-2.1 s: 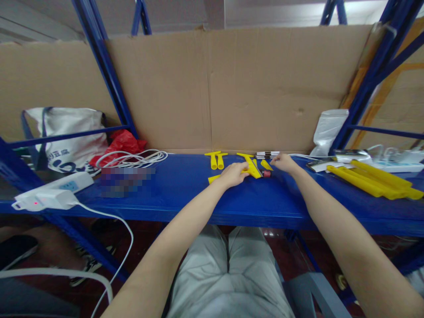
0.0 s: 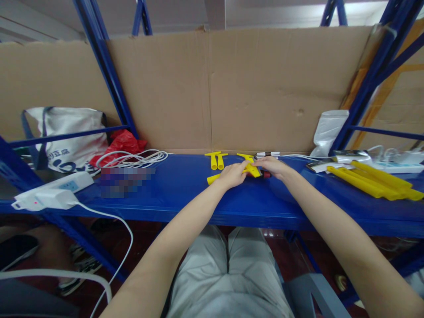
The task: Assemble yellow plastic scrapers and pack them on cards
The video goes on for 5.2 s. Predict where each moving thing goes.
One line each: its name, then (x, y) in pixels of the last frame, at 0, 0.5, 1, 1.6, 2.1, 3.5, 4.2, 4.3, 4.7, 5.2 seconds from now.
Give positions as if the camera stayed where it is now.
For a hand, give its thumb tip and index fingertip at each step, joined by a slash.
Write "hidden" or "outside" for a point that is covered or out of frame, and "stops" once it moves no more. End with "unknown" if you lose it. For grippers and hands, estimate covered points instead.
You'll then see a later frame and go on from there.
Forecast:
yellow plastic scraper: (237, 173) (236, 172) (224, 155) (229, 176) stops
left hand: (245, 173)/(249, 163) (243, 171)/(248, 160) (232, 146)/(233, 147) (240, 164)/(238, 163) (241, 165)/(239, 165) (244, 167)/(242, 166) stops
right hand: (247, 163)/(252, 167) (252, 158)/(251, 163) (284, 164)/(281, 159) (283, 167)/(281, 166) (273, 168)/(272, 172) (245, 164)/(248, 164) (247, 163)/(248, 164) (248, 163)/(248, 164) (247, 160)/(248, 158) (247, 162)/(245, 155)

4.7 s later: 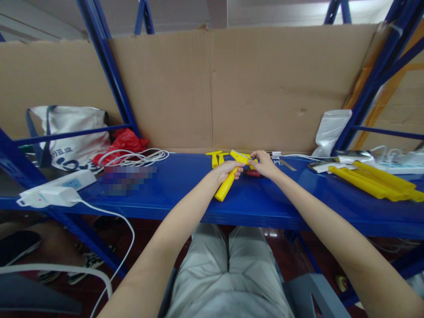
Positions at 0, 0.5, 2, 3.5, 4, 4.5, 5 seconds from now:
red and black screwdriver: (254, 173) (254, 173) (257, 161) (274, 146) stops
right hand: (248, 160)/(249, 157) (248, 161)/(246, 154) (264, 159)/(268, 158) (292, 129)/(289, 133) stops

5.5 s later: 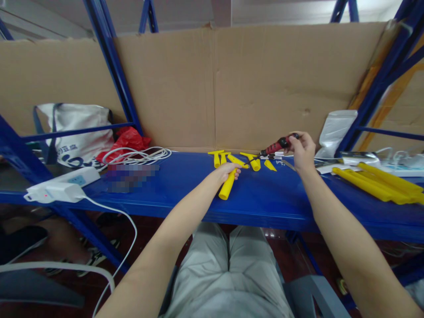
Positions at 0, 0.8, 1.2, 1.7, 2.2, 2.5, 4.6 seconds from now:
right hand: (288, 134)/(290, 136) (289, 134)/(292, 139) (284, 138)/(284, 137) (279, 140)/(280, 133) (282, 138)/(289, 142) (283, 138)/(286, 143) (280, 145)/(276, 142)

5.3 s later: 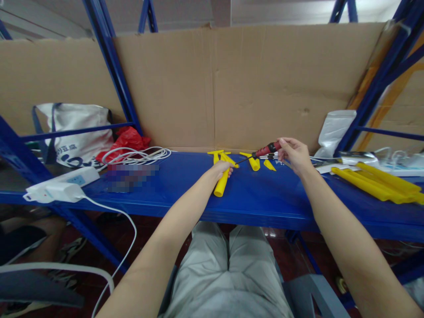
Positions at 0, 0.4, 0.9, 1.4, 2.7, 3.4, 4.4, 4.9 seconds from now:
right hand: (278, 140)/(277, 141) (276, 140)/(277, 143) (278, 138)/(279, 144) stops

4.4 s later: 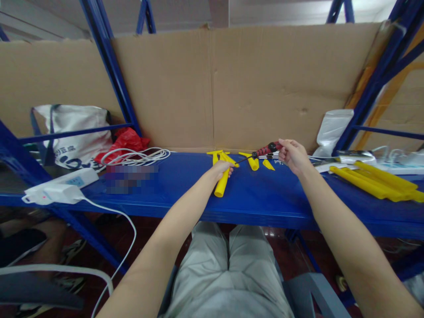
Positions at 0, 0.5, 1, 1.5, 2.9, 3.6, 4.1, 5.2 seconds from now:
yellow plastic scraper: (225, 176) (224, 176) (224, 176) (224, 177) (227, 176) (233, 163) (235, 163) (244, 166)
red and black screwdriver: (265, 150) (264, 148) (266, 152) (266, 152) (268, 157) (252, 172) stops
left hand: (234, 165)/(235, 165) (234, 165)/(235, 165) (234, 165)/(236, 165) (234, 165)/(235, 165) (236, 164)/(237, 163) (232, 169)/(240, 161) (234, 166)/(240, 158) (242, 170)/(249, 161)
right hand: (276, 138)/(284, 144) (279, 135)/(281, 143) (277, 137)/(281, 144) (279, 136)/(281, 145) (279, 143)/(283, 146) (258, 170)/(263, 172) (271, 166)/(269, 169) (276, 163)/(274, 162)

